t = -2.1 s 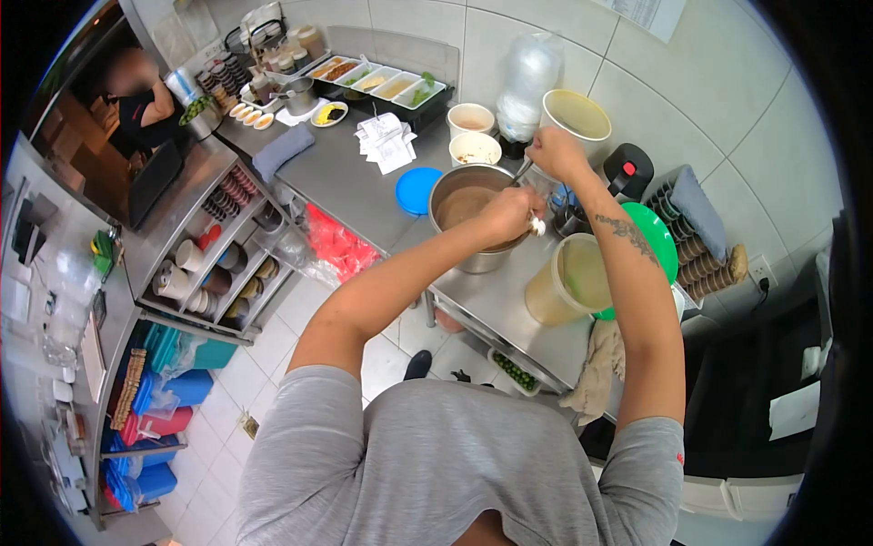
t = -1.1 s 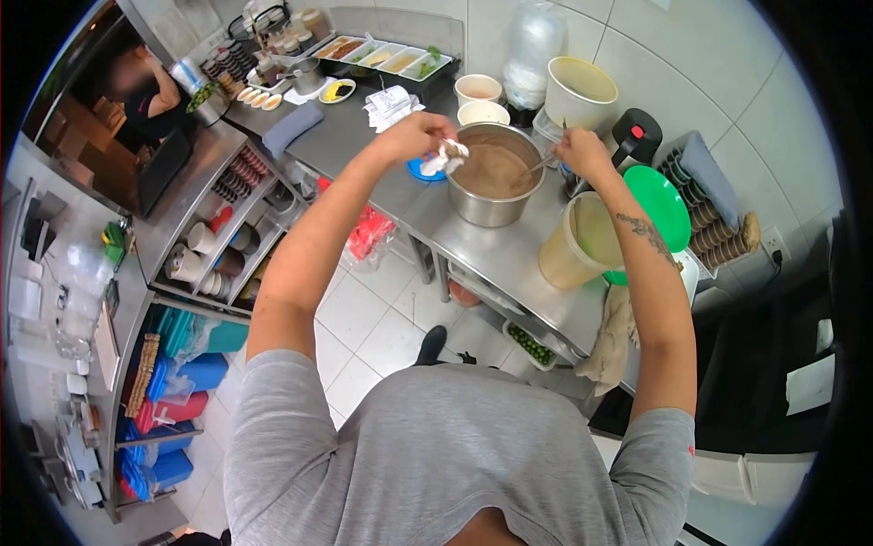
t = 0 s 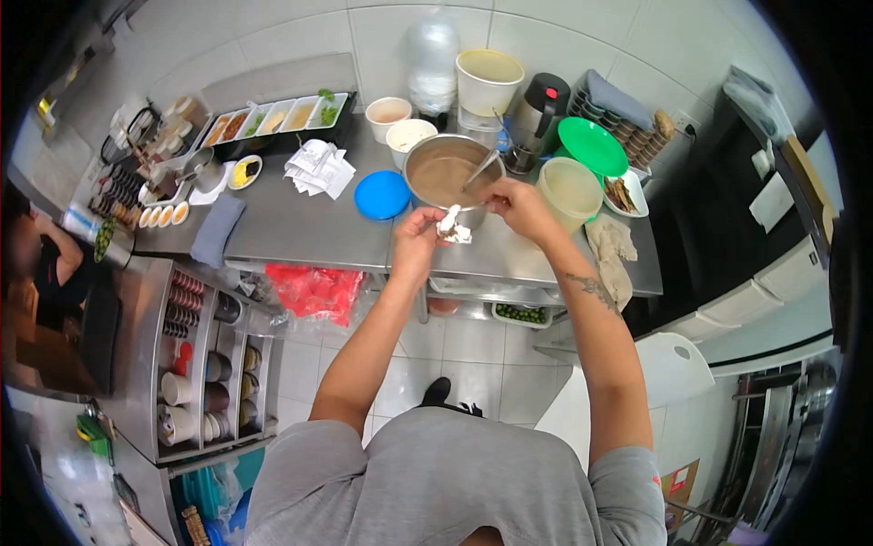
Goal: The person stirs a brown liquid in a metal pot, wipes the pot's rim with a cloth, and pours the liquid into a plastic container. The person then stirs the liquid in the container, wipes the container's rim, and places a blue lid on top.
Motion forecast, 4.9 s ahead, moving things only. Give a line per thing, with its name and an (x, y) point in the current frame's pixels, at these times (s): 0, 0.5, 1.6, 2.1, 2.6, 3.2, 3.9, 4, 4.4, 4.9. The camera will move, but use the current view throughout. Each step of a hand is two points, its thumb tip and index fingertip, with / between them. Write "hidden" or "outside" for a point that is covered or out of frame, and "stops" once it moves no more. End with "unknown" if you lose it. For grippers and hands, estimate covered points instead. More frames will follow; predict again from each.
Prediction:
stained crumpled paper towel: (454, 227) (595, 363) (704, 479) (724, 496) (769, 473) hidden hidden hidden hidden hidden
clean white paper towel: hidden hidden hidden hidden hidden hidden hidden hidden (640, 509) (589, 440)
left hand: (442, 225)/(442, 213) (586, 356)/(595, 346) (703, 476)/(706, 474) (726, 491)/(727, 491) (769, 468)/(771, 470) (727, 451)/(728, 449) (726, 507)/(725, 500) (745, 519)/(748, 507) (655, 485)/(645, 478) (554, 483)/(553, 470)
right hand: (494, 207)/(484, 199) (623, 430)/(627, 413) unknown

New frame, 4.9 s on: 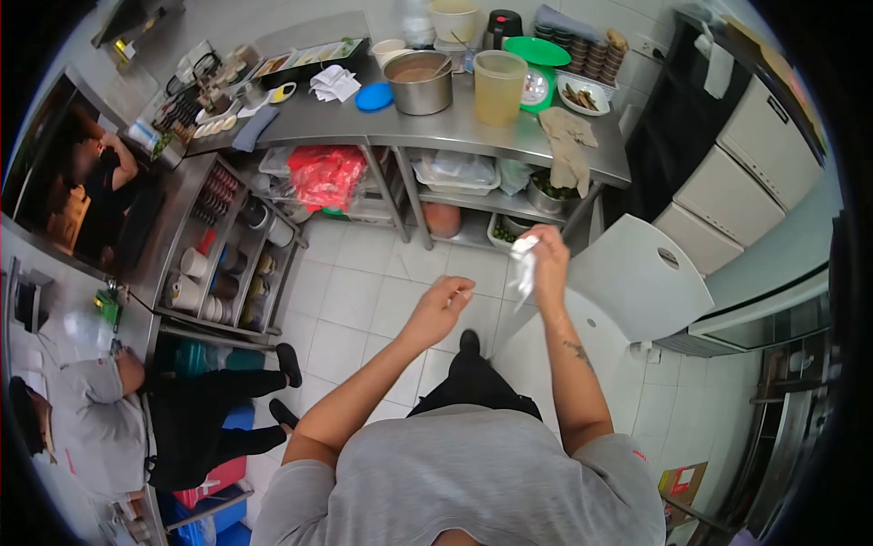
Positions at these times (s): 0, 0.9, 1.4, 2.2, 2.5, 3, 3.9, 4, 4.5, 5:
metal spoon: (442, 67) (442, 67) (422, 67) (390, 69) (407, 61) (414, 59) (405, 55) (404, 50) (390, 65) (391, 56)
clean white paper towel: (524, 268) (463, 195) (554, 120) (445, 100) (442, 100) (446, 94) (442, 95) (440, 94) (429, 101) (425, 99)
beige cloth: (567, 146) (433, 196) (548, 128) stops
left hand: (471, 291)/(474, 282) (418, 165)/(414, 162) (444, 50)/(438, 45) (384, 58)/(388, 54) (396, 60)/(398, 56) (400, 57)/(410, 52) (395, 54)/(400, 50) (393, 48)/(398, 45) (380, 55)/(382, 54) (389, 44)/(388, 43)
right hand: (530, 239)/(526, 234) (462, 178)/(459, 177) (564, 101)/(568, 97) (440, 77)/(449, 71) (438, 77)/(446, 73) (436, 72)/(445, 63) (437, 73)/(441, 76) (435, 73)/(440, 75) (433, 81)/(437, 83) (432, 79)/(436, 83)

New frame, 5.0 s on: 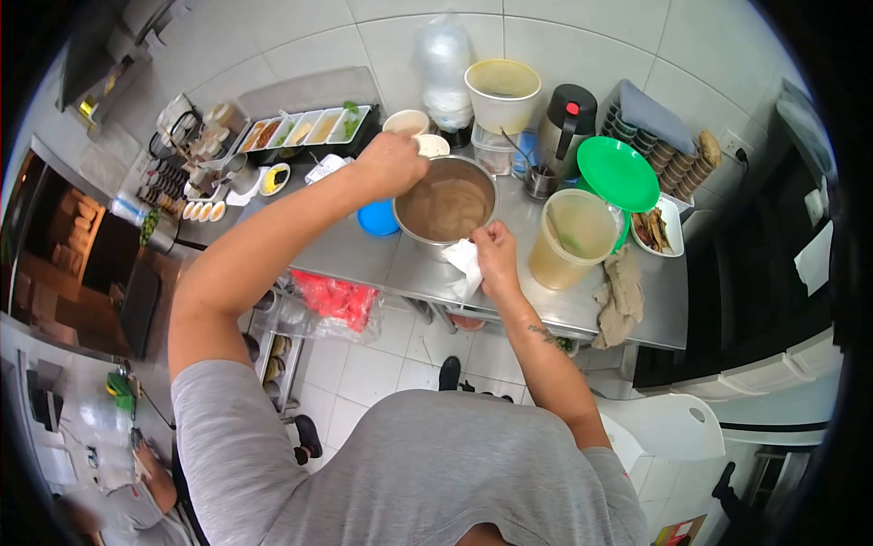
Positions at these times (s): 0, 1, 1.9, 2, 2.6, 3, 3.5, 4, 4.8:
metal spoon: (413, 195) (421, 197) hidden hidden (455, 188) (410, 208) (470, 197) (443, 221) (448, 193)
clean white paper towel: (464, 266) (496, 258) (502, 245) (500, 241) (494, 248) (482, 265) (476, 271) (455, 287) (484, 267)
left hand: (408, 172)/(408, 169) (413, 179)/(418, 171) (432, 191)/(437, 184) (424, 208)/(430, 202) (432, 187)/(439, 180) (392, 207)/(398, 203) (445, 199)/(449, 192) (427, 210)/(435, 206) (427, 180)/(438, 175)
right hand: (474, 231)/(480, 238) (491, 216)/(494, 205) (494, 216)/(493, 193) (495, 209)/(491, 190) (490, 210)/(491, 192) (489, 228)/(502, 208) (483, 237)/(507, 210) (474, 247)/(493, 232) (493, 227)/(496, 223)

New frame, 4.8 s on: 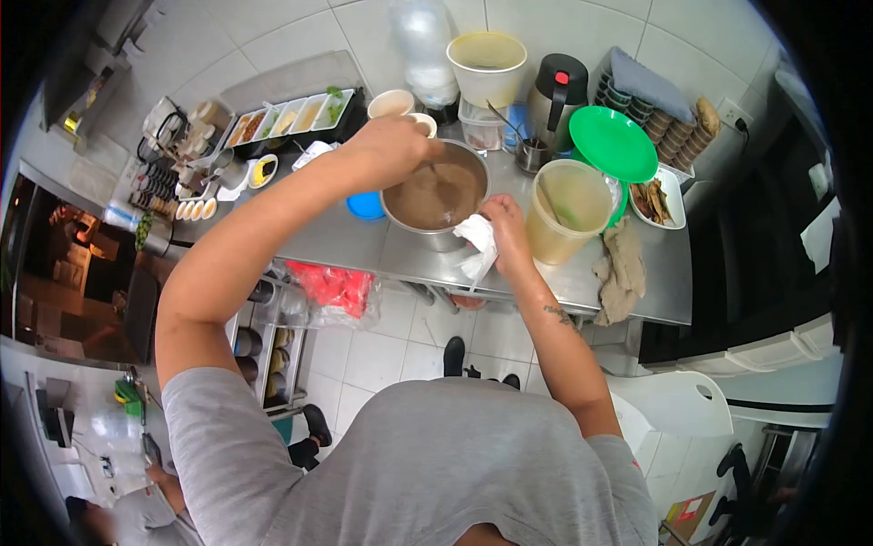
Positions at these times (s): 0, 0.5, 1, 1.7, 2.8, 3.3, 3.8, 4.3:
metal spoon: (432, 171) (398, 194) (393, 202) hidden (444, 195) (399, 212) (418, 181) (449, 186)
left hand: (409, 159)/(421, 153) (376, 173)/(385, 169) (388, 180)/(388, 173) (442, 147)/(444, 141) (422, 194)/(432, 182) (385, 202)/(390, 197) (398, 177)/(403, 171) (428, 180)/(429, 173)
right hand: (484, 204)/(488, 200) (479, 213)/(483, 213) (478, 213)/(484, 214) (487, 200)/(490, 196) (486, 206)/(491, 187) stops

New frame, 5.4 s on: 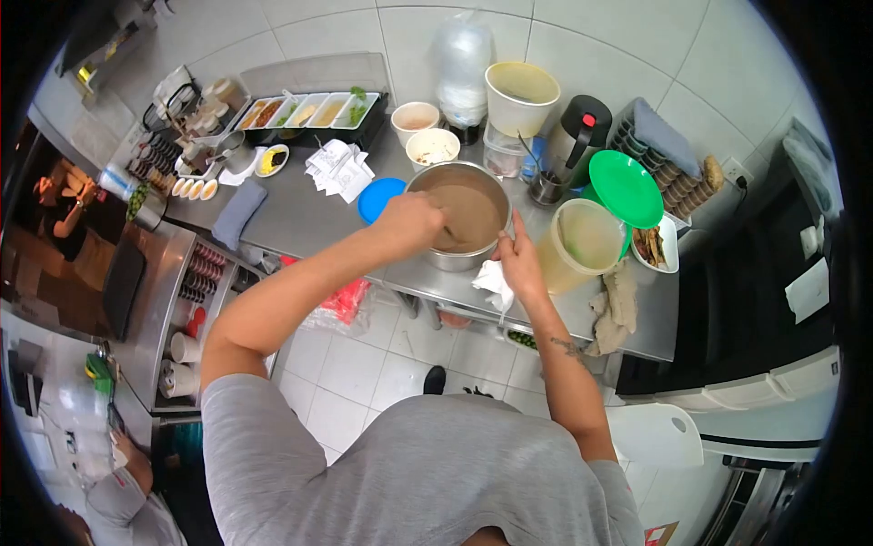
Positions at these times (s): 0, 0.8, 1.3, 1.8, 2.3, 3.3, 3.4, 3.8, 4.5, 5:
metal spoon: (449, 232) (453, 206) (480, 205) (449, 227) (424, 210) (454, 222) (464, 211) (424, 225) (413, 209) (412, 203)
left hand: (428, 225)/(438, 220) (425, 211)/(433, 204) (448, 211)/(460, 203) (436, 217)/(441, 210) (420, 187)/(419, 186) (436, 215)/(442, 209) (442, 207)/(450, 199) (405, 224)/(410, 216) (402, 197)/(404, 195) (398, 191)/(398, 186)

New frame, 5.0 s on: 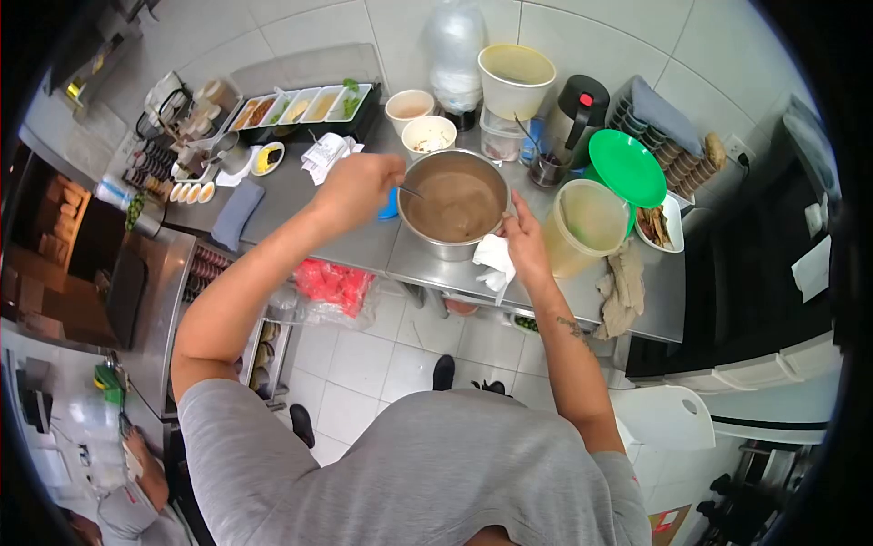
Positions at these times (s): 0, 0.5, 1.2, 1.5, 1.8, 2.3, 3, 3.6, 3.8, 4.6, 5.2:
metal spoon: (411, 191) (460, 198) (415, 216) (442, 184) (424, 224) (450, 195) (448, 193) (437, 184) (432, 218) (426, 193) (443, 200)
left hand: (395, 180)/(395, 175) (430, 200)/(442, 191) (395, 201)/(402, 198) (424, 190)/(427, 187) (408, 206)/(412, 204) (429, 190)/(430, 189) (428, 194)/(431, 190) (423, 185)/(424, 181) (417, 204)/(421, 202) (405, 188)/(406, 181) (418, 191)/(418, 189)

